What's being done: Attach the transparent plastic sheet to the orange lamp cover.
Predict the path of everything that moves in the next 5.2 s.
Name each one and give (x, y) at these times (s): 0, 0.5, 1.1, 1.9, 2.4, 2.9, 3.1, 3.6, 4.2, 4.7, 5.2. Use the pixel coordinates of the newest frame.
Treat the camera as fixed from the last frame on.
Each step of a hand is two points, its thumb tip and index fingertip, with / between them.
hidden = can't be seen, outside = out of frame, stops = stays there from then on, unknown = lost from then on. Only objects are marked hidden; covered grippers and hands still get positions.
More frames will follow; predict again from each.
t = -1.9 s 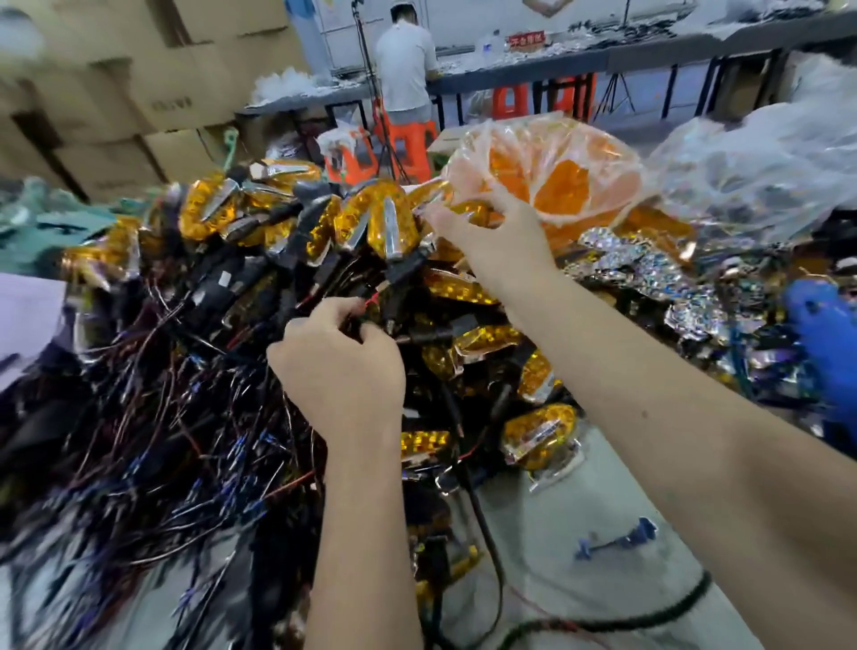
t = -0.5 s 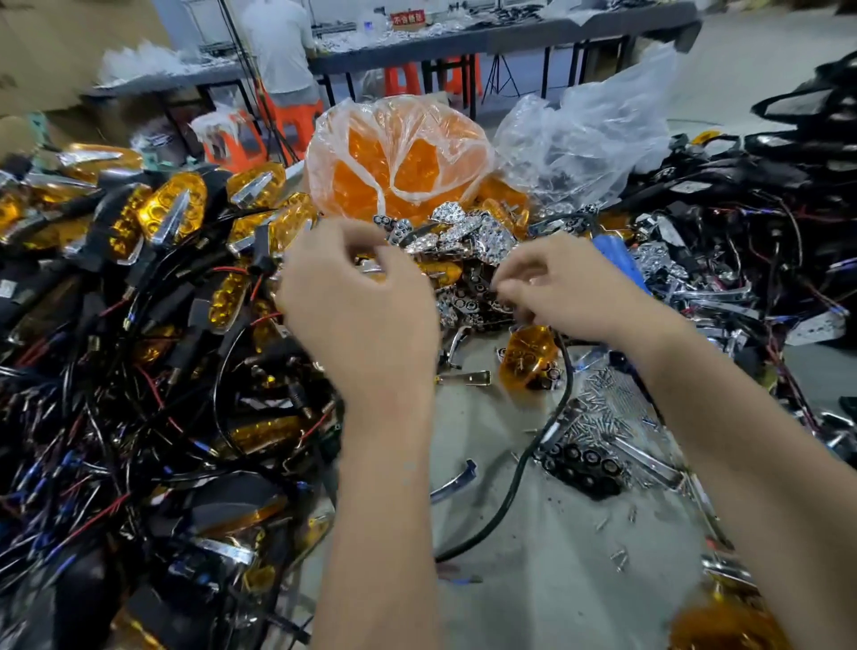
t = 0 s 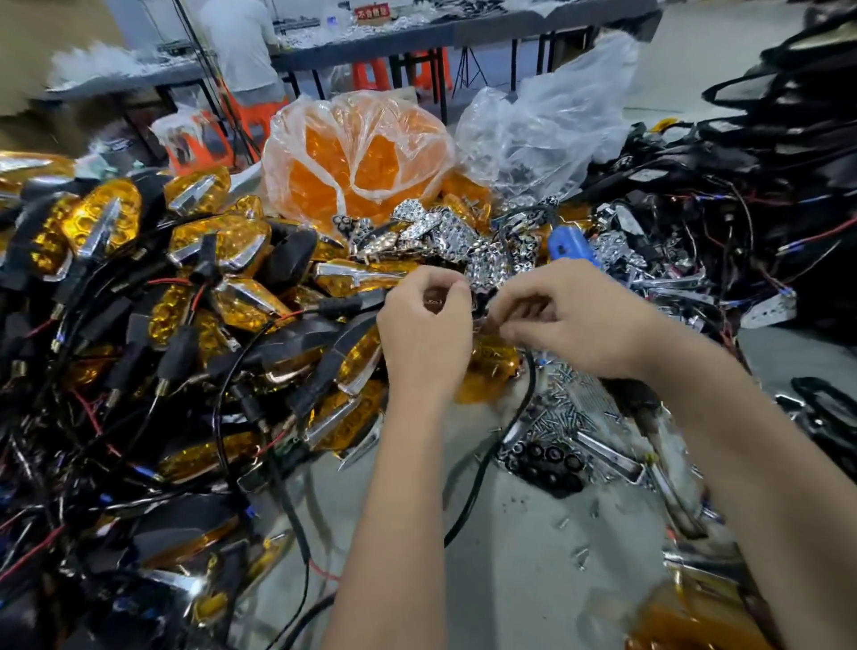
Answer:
orange lamp cover: (487, 367) (481, 335) (472, 318) (479, 332) (489, 346) (497, 359) (492, 346) (495, 321) (486, 305) (486, 301) (486, 295)
small shiny trim strip: hidden hidden (528, 287) (495, 303) (489, 331) (491, 347) (490, 332) (500, 311) (507, 303) (513, 297) (515, 294)
left hand: (457, 282)/(470, 280) (495, 342)/(493, 302) (463, 289)/(484, 298) (464, 309)/(476, 329) (472, 313)/(480, 354) (480, 321)/(493, 357) (477, 303)/(493, 341) (484, 304)/(496, 301) (505, 321)/(501, 295) (506, 316)/(497, 285) (511, 313)/(499, 287)
right hand: (505, 332)/(492, 334) (556, 355)/(540, 360) (526, 273)/(530, 274) (506, 297)/(509, 284) (501, 327)/(498, 310) (500, 337)/(501, 326) (498, 326)/(505, 314) (503, 293)/(506, 281) (512, 308)/(507, 292) (508, 305)/(511, 283) (508, 306)/(511, 275)

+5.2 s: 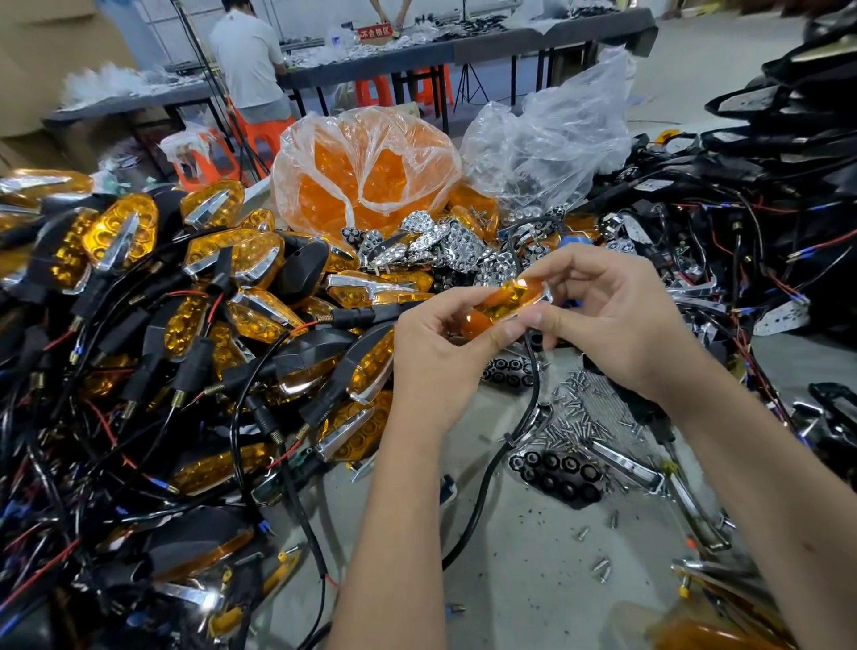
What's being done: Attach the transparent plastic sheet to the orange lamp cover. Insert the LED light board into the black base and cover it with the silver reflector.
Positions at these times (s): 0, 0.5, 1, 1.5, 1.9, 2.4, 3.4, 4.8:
orange lamp cover: (501, 304) (508, 288) (486, 294) (517, 323) (570, 382) stops
left hand: (524, 322)/(511, 297) (499, 322)/(468, 262) (487, 298)/(478, 285) (510, 324)/(512, 289) (562, 352)/(552, 345) (496, 355)/(508, 336) (629, 271)/(661, 265) (549, 197)/(556, 214)
right hand: (521, 315)/(523, 285) (522, 326)/(536, 305) (544, 321)/(504, 296) (574, 296)/(544, 308) (533, 325)/(542, 323) (531, 346)/(541, 340) (689, 241)/(684, 253) (637, 248)/(647, 252)

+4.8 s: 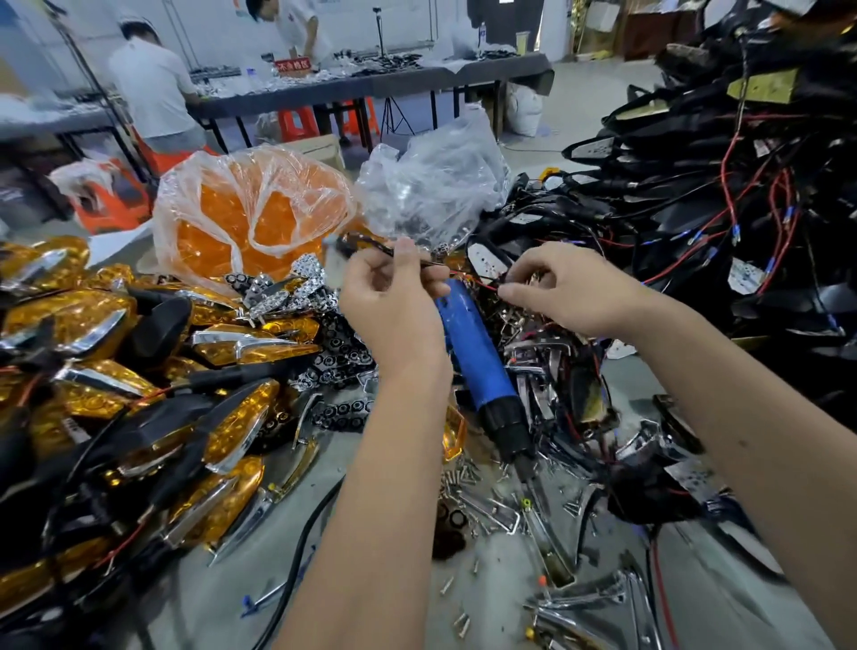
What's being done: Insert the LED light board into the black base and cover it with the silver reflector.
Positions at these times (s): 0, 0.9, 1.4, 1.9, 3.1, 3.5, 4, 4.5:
black lamp base with LED board and wire: (487, 263) (269, 288) (416, 279) (386, 341) (376, 346) (377, 352) (368, 375) (365, 379)
left hand: (404, 248)/(409, 265) (418, 274)/(394, 305) (386, 333)/(405, 370) (380, 355)/(399, 357) (368, 342)/(369, 357) (373, 364)/(367, 368) (364, 353)/(377, 363) (360, 364)/(367, 361)
right hand: (497, 289)/(509, 291) (455, 231)/(455, 278) (400, 259)/(386, 281) (379, 335)/(369, 322) (381, 314)/(372, 316) (379, 323)/(369, 322) (365, 351)/(352, 354) (368, 350)/(351, 349)

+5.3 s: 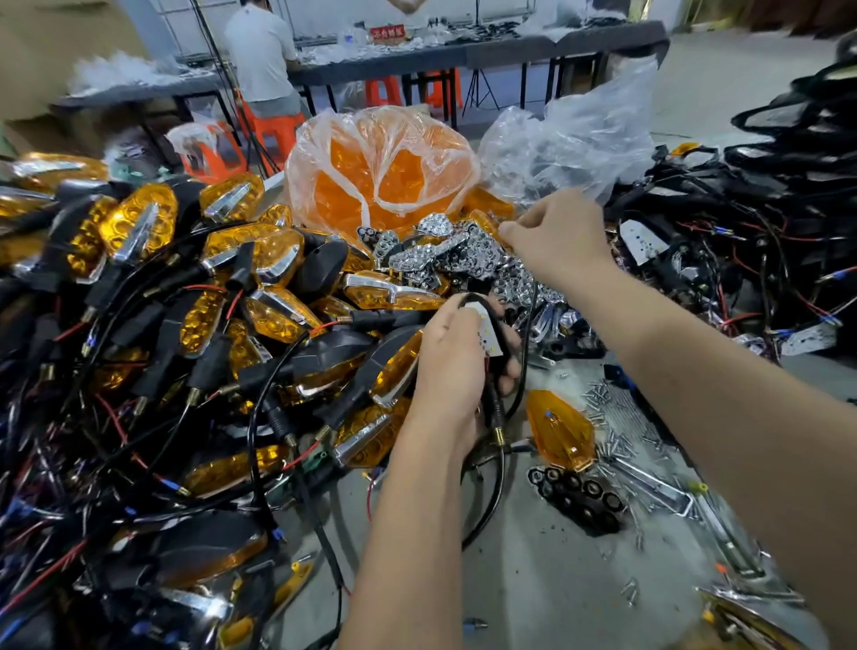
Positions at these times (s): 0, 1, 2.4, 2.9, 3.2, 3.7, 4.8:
black lamp base with LED board and wire: (483, 331) (500, 320) (487, 324) (489, 323) (495, 316) (502, 308) (521, 321)
silver reflector: hidden (560, 248) (490, 318) (493, 314) (500, 305) (499, 302) (524, 309)
left hand: (476, 326)/(504, 313) (486, 299)/(527, 281) (487, 291)/(503, 286) (473, 283)/(507, 275) (484, 282)/(514, 269) (498, 291)/(523, 266) (519, 282)/(524, 286)
right hand: (502, 225)/(512, 246) (566, 266)/(577, 255) (503, 335)/(514, 319) (499, 323)/(473, 268) (495, 320)/(489, 260) (494, 318)/(509, 310) (509, 334)/(529, 300)

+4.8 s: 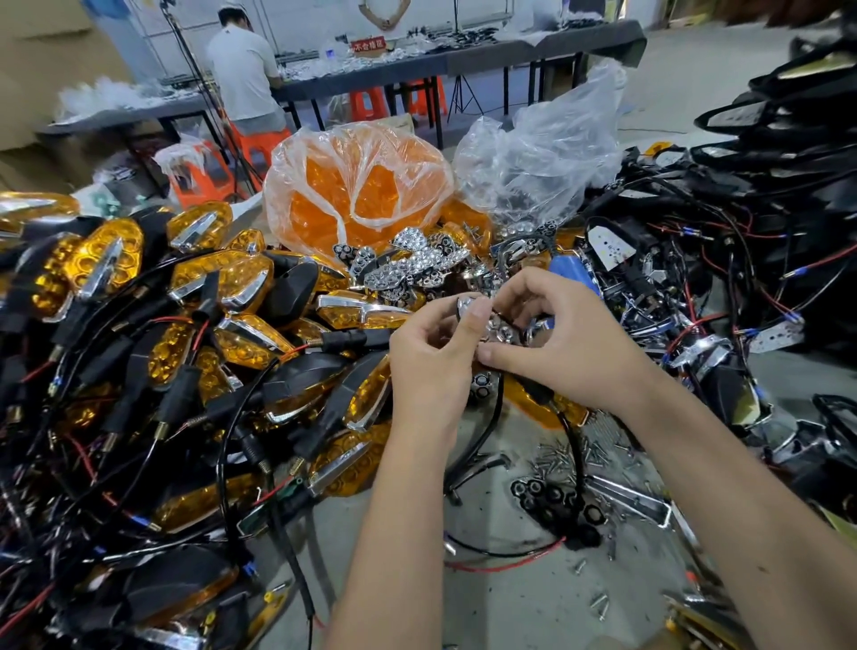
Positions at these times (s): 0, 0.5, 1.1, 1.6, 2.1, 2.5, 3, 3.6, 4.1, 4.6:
black lamp base with LED board and wire: (487, 335) (497, 337) (484, 335) (489, 338) (487, 342) (487, 343) (489, 338) (487, 337) (486, 348) (512, 308)
silver reflector: (490, 323) (497, 318) (493, 301) (550, 282) (531, 333) (531, 333) (536, 328) (534, 326) (533, 331) (561, 296)
left hand: (483, 296)/(489, 300) (508, 306)/(503, 306) (471, 314)/(476, 299) (464, 314)/(477, 298) (467, 315)/(480, 299) (469, 318)/(479, 301) (468, 309)/(475, 298) (459, 309)/(468, 298) (475, 316)/(483, 306) (519, 331)/(519, 328)
right hand: (477, 349)/(495, 314) (497, 350)/(500, 322) (509, 336)/(488, 288) (536, 304)/(523, 280) (480, 340)/(483, 338) (484, 341)/(487, 342) (484, 337)/(491, 337) (484, 333)/(497, 305) (478, 327)/(485, 328) (517, 302)/(523, 299)

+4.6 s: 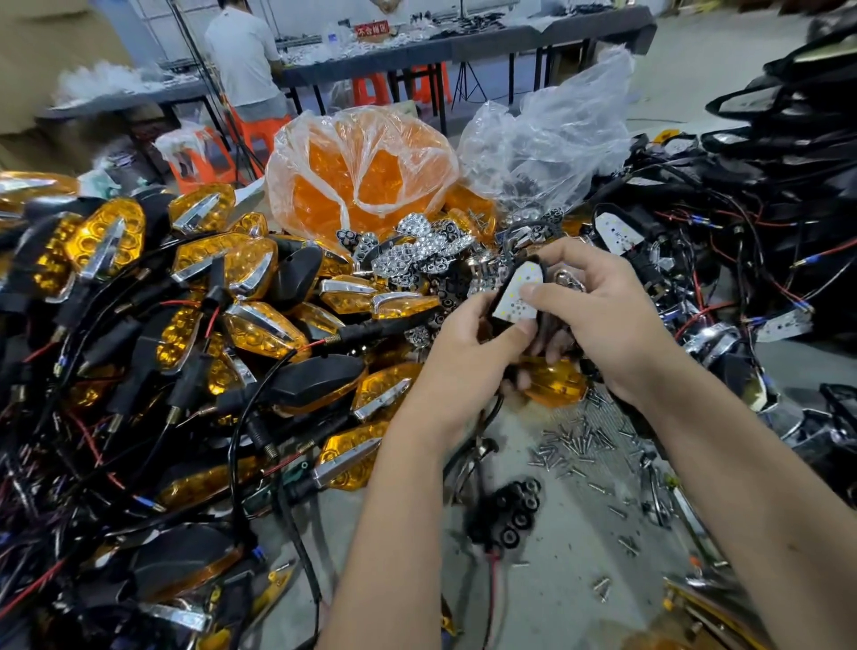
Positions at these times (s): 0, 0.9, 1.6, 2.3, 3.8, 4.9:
black lamp base with LED board and wire: (518, 293) (512, 314) (515, 313) (526, 303) (521, 337) (521, 360)
silver reflector: (568, 281) (577, 273) (582, 266) (605, 234) (577, 271) (563, 294)
left hand: (524, 317)/(525, 314) (512, 315)/(523, 327) (513, 321)/(529, 326) (442, 265)/(508, 294) (541, 375)/(566, 400) (520, 334)/(550, 321)
right hand: (523, 287)/(529, 284) (523, 267)/(529, 283) (525, 263)/(535, 279) (530, 239)/(538, 258) (507, 284)/(529, 300) (509, 309)/(526, 328)

